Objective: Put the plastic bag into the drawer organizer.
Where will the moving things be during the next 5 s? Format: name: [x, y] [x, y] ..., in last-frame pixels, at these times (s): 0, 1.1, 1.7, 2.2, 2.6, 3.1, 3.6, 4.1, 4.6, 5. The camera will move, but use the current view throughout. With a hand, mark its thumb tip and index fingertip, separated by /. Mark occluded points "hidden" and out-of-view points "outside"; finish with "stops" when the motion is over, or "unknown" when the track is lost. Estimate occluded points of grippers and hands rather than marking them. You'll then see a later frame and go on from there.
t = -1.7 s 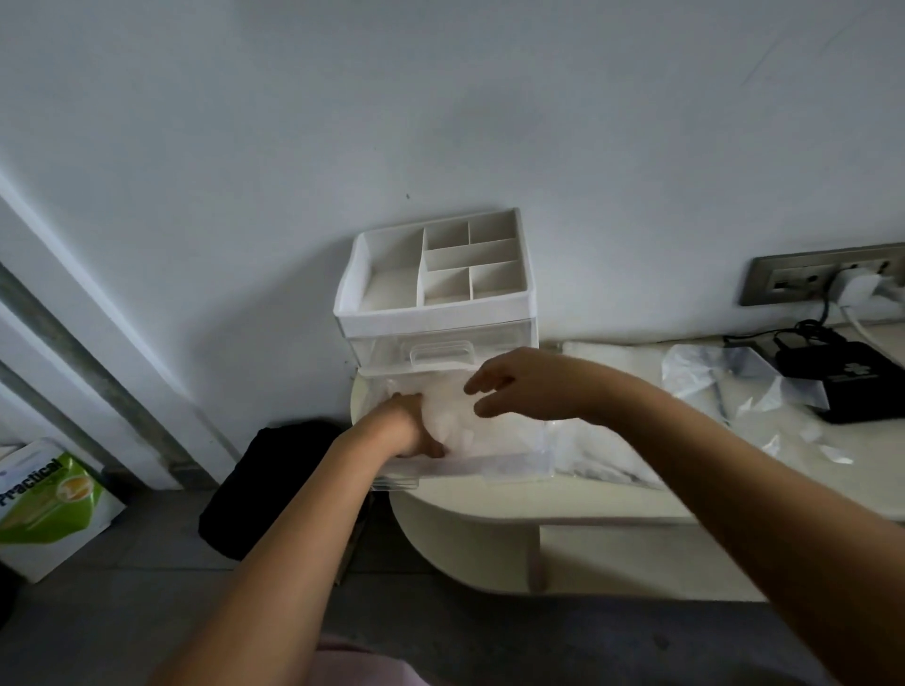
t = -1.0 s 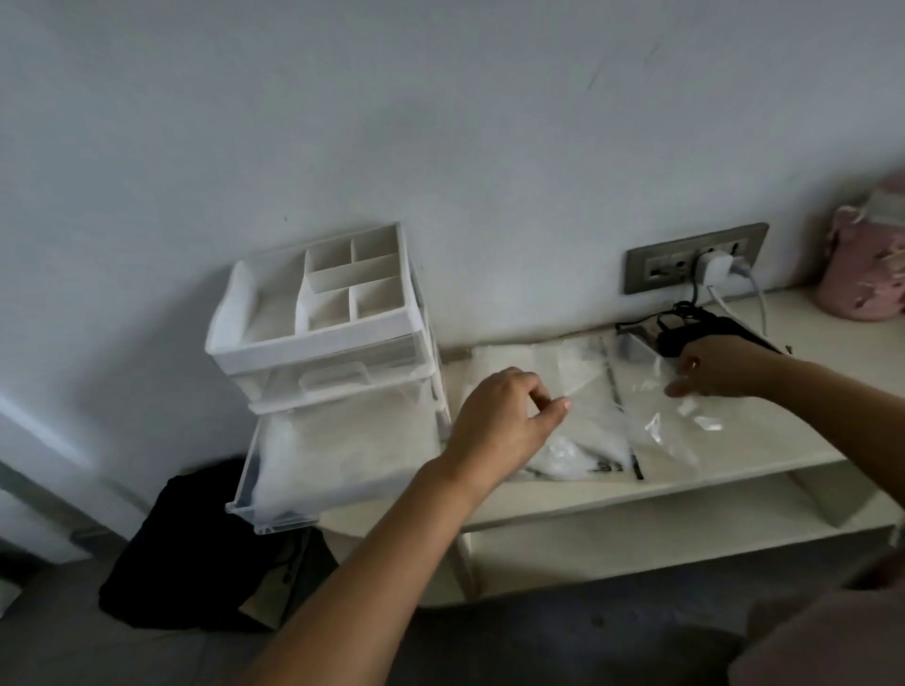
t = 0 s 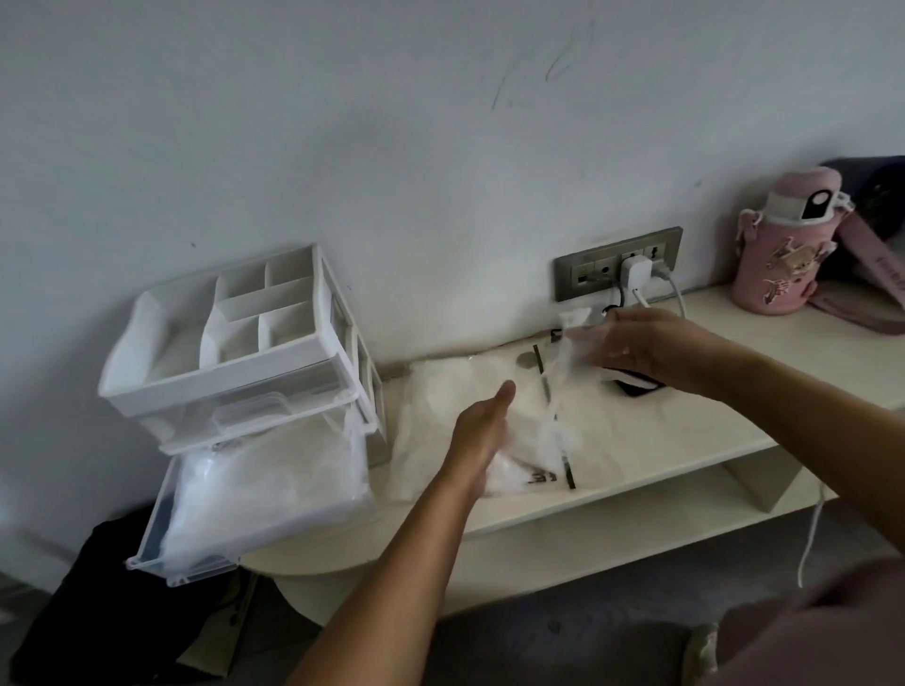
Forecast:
clear plastic glove: [554, 396] [416, 375] [277, 445] [235, 459] [215, 490] [257, 477] [262, 475] [262, 485] stops
left hand: [512, 386]/[514, 406] [398, 358]/[421, 362] [230, 434]/[238, 431] [197, 456]/[205, 467] [170, 451]/[164, 445] [281, 483]/[264, 456] [307, 514]/[274, 447] [272, 438]/[256, 456] [493, 409]/[469, 427] [551, 457]/[519, 414]
right hand: [597, 344]/[590, 352] [514, 328]/[534, 333] [391, 366]/[399, 384] [239, 470]/[216, 448] [244, 517]/[249, 474] [242, 530]/[249, 467] [304, 503]/[317, 490] [383, 413]/[393, 408] [592, 415]/[612, 413] [635, 425]/[602, 415]

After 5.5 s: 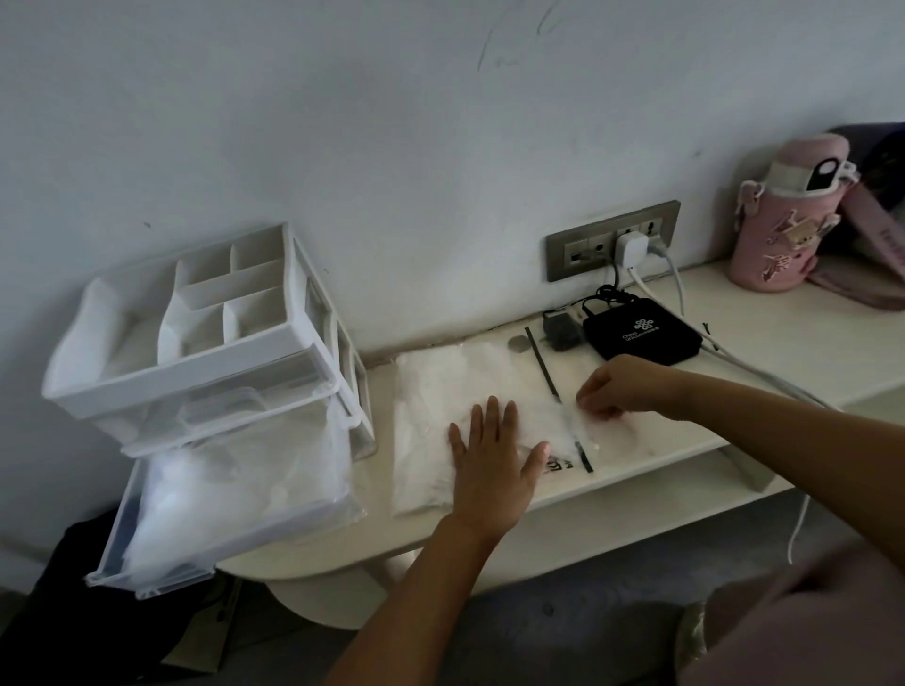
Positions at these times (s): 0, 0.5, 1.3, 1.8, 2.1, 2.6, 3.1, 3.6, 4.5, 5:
clear plastic glove: hidden hidden hidden [539, 411] [556, 400] [582, 332] [592, 406] [352, 463] [197, 483] [215, 489]
left hand: [546, 445]/[508, 394] [537, 442]/[503, 390] [535, 441]/[506, 394] [523, 426]/[503, 416] [523, 425]/[498, 410] [517, 391]/[496, 374] [526, 350]/[526, 343] [318, 364]/[310, 370] [170, 444]/[160, 460] [211, 442]/[219, 452]
right hand: [585, 404]/[579, 402] [577, 396]/[579, 398] [564, 402]/[555, 398] [529, 381]/[537, 379] [545, 359]/[556, 360] [591, 285]/[597, 299] [584, 282]/[601, 292] [447, 397]/[443, 407] [217, 467]/[166, 469] [243, 513]/[255, 491]

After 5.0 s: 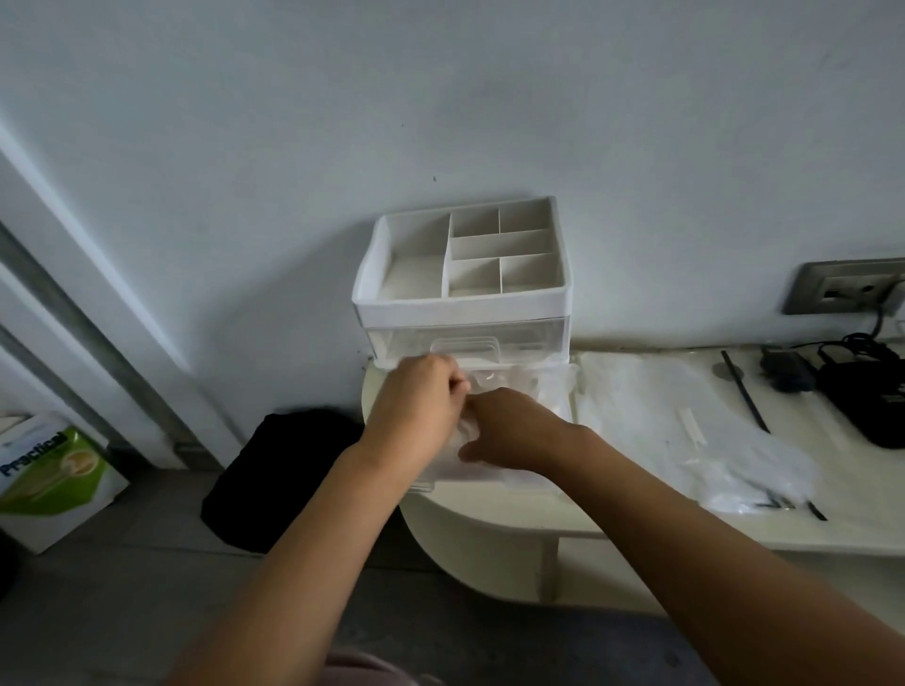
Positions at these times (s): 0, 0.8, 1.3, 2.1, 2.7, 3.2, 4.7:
clear plastic glove: hidden hidden hidden hidden [760, 458] [821, 410] [854, 417]
left hand: [461, 377]/[462, 388] [473, 445]/[441, 384] [477, 387]/[465, 383] [749, 473]/[718, 429] [759, 482]/[706, 418] [747, 472]/[699, 445] [790, 381]/[745, 392]
right hand: [461, 448]/[467, 432] [482, 400]/[507, 377] [642, 378]/[621, 385] [819, 463]/[801, 451] [808, 447]/[803, 454] outside [847, 382]/[835, 379]

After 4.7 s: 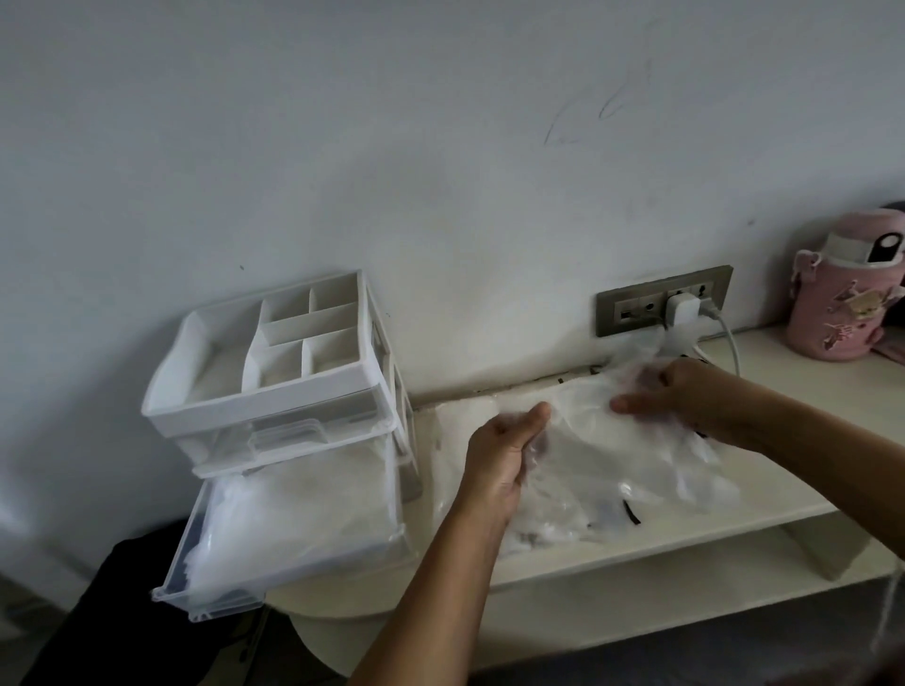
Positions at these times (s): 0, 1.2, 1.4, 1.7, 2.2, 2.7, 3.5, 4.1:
clear plastic glove: [622, 431] [550, 435] [543, 439] [504, 426] [343, 503] [260, 569] [221, 521] [213, 535]
left hand: [566, 411]/[545, 425] [501, 474]/[461, 359] [512, 488]/[497, 453] [447, 427]/[440, 427] [346, 449]/[346, 401] [316, 497]/[339, 459] [241, 485]/[226, 494] [223, 461]/[219, 456]
right hand: [611, 402]/[610, 398] [551, 390]/[545, 405] [541, 395]/[541, 414] [549, 374]/[534, 378] [537, 432]/[579, 406] [354, 518]/[357, 491] [271, 466]/[235, 441] [300, 536]/[306, 500]

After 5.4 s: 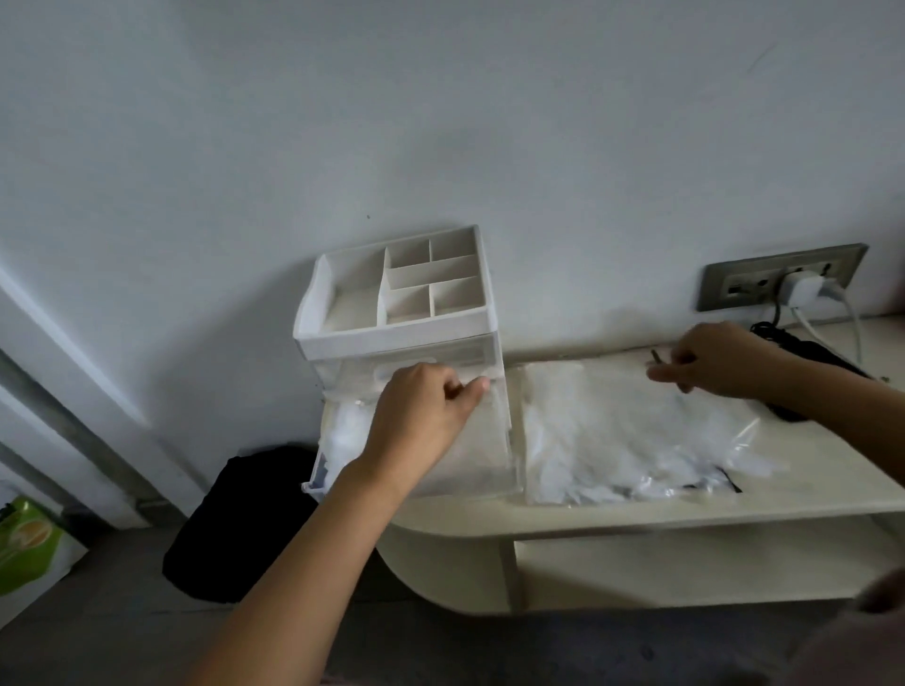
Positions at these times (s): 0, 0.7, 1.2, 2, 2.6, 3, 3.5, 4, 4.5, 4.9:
clear plastic glove: [679, 431] [719, 419] [759, 343] [706, 412] [478, 398] [422, 433] [401, 431] [418, 437] [419, 429] [438, 424]
left hand: [480, 380]/[450, 415] [685, 460]/[641, 413] [675, 451]/[634, 416] [621, 394]/[617, 374] [420, 346]/[416, 356] [379, 391]/[367, 409] [364, 390]/[351, 402] [405, 429]/[406, 414] [424, 445]/[410, 404] [419, 455]/[404, 418]
right hand: [645, 371]/[683, 392] [749, 411]/[749, 412] [775, 315]/[779, 315] [682, 364]/[669, 375] [544, 342]/[556, 360] [508, 367]/[527, 355] [406, 451]/[409, 416] [410, 455]/[396, 416] [430, 407]/[465, 379] [494, 368]/[488, 376]

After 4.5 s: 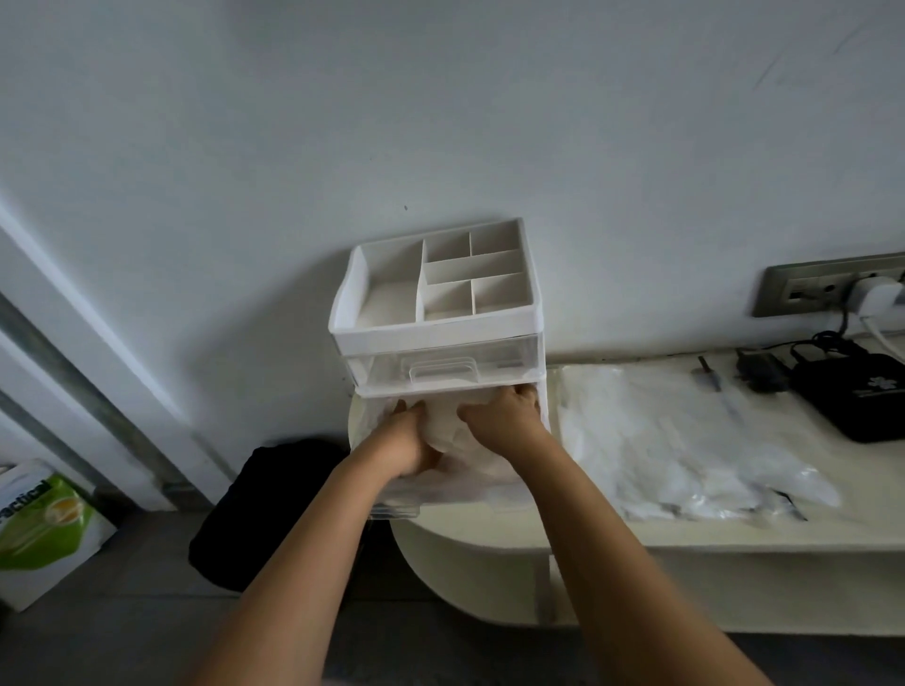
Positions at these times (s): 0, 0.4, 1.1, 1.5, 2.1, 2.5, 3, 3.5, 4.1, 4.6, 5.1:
clear plastic glove: [450, 431] [469, 427] [449, 443] [449, 443] [449, 443] [449, 443] [449, 443] [449, 443] hidden hidden hidden
clear plastic glove: hidden hidden [745, 451] [745, 451] [767, 459] [774, 412] [815, 382] [807, 390] [581, 431] [460, 411] [439, 418]
left hand: [455, 449]/[439, 405] [450, 459]/[434, 419] [564, 461]/[545, 455] [711, 385]/[682, 411] [739, 471]/[674, 417] [726, 458]/[671, 429] [718, 385]/[676, 387] [754, 389]/[743, 395] [545, 320]/[548, 336] [388, 370]/[388, 393] [394, 390]/[395, 411]
right hand: [464, 410]/[499, 381] [539, 373]/[530, 381] [781, 457]/[766, 433] [815, 445]/[825, 451] [804, 460]/[809, 466] [837, 364]/[841, 360] [904, 291]/[862, 305] [876, 292]/[876, 298] [668, 438]/[658, 449] [540, 349]/[550, 360] [442, 417]/[405, 391]

